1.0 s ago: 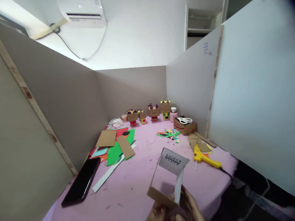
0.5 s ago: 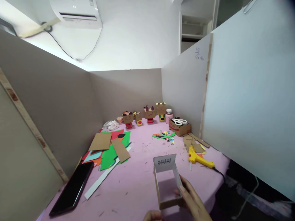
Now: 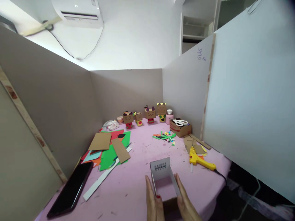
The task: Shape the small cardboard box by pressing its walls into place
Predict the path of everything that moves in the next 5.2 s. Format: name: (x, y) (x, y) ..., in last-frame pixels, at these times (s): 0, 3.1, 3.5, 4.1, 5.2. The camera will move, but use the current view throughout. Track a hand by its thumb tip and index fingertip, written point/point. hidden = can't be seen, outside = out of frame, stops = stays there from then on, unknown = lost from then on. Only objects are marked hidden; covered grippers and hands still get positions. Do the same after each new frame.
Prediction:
left hand: (157, 192)/(146, 180) (149, 171)/(152, 164) (149, 171)/(152, 164) (160, 203)/(147, 159) unknown
right hand: (181, 193)/(177, 174) (179, 175)/(172, 162) (175, 174)/(171, 163) (178, 201)/(175, 157) (171, 198)/(173, 156)

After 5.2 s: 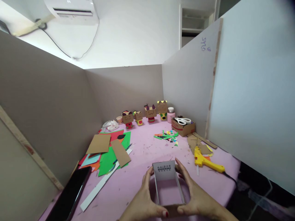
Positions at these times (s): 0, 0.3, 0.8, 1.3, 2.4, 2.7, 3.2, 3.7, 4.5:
small open cardboard box: (168, 187) (168, 187) (168, 187) (167, 186) (168, 188) (168, 187) (168, 187) (167, 185) (145, 143)
right hand: (178, 210)/(177, 159) (180, 217)/(175, 164) (180, 218)/(174, 165) (178, 215)/(172, 165) (179, 219)/(175, 165) (180, 219)/(173, 164) (180, 219)/(173, 165) (177, 214)/(171, 163) (149, 151)/(149, 130)

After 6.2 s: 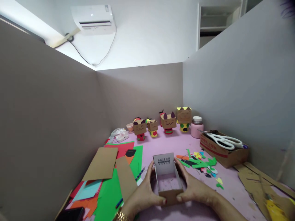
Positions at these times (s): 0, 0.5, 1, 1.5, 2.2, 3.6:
small open cardboard box: (167, 179) (168, 180) (168, 180) (168, 179) (182, 201) (189, 206)
left hand: (166, 205)/(152, 160) (167, 210)/(154, 161) (166, 207)/(153, 160) (167, 207)/(153, 159) outside/(161, 162) (163, 212)/(171, 214)
right hand: (179, 203)/(175, 157) (179, 204)/(176, 160) (179, 204)/(175, 158) (179, 204)/(175, 159) (194, 178)/(184, 159) (196, 205)/(191, 203)

